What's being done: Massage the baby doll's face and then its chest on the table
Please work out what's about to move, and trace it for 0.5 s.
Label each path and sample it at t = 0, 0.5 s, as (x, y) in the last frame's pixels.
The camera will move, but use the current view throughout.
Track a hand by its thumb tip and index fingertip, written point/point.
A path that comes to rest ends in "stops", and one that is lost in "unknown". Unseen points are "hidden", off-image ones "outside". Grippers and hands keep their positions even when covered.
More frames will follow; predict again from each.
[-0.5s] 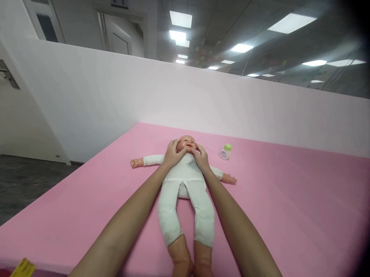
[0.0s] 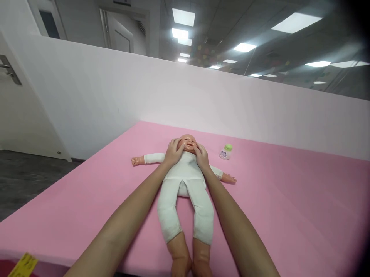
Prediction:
left hand: (184, 145)/(184, 140) (214, 132)/(215, 125)

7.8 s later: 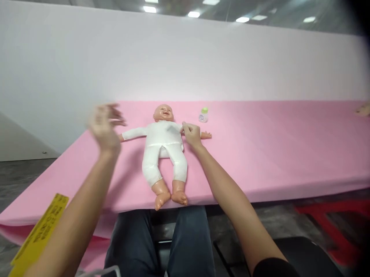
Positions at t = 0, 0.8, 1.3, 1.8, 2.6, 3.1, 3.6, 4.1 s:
right hand: (184, 121)/(181, 132) (162, 135)/(159, 125) (162, 137)/(161, 132) (162, 141)/(163, 128) (163, 136)/(163, 130) (164, 136)/(163, 135) (165, 136)/(164, 130) (165, 136)/(165, 130)

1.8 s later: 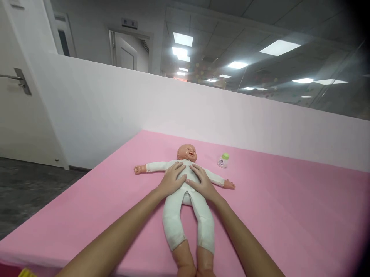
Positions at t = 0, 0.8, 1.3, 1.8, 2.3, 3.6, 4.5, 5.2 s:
left hand: (185, 175)/(188, 167) (187, 175)/(188, 167) (186, 175)/(187, 176) (185, 175)/(187, 175) (187, 176)/(189, 169) stops
right hand: (187, 180)/(189, 166) (190, 176)/(190, 169) (191, 176)/(190, 174) (192, 176)/(191, 170) (192, 176)/(192, 169) (189, 179)/(189, 170) stops

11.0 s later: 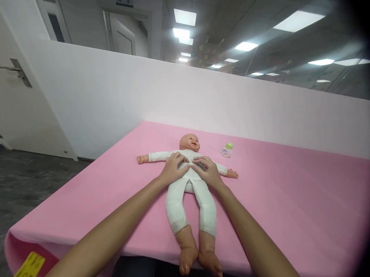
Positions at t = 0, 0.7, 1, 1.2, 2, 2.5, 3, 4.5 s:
right hand: (193, 166)/(192, 164) (203, 165)/(198, 164) (201, 165)/(197, 164) (200, 164)/(197, 164) (197, 163)/(197, 159) (195, 165)/(196, 159) (195, 165)/(196, 159) (192, 166)/(189, 162)

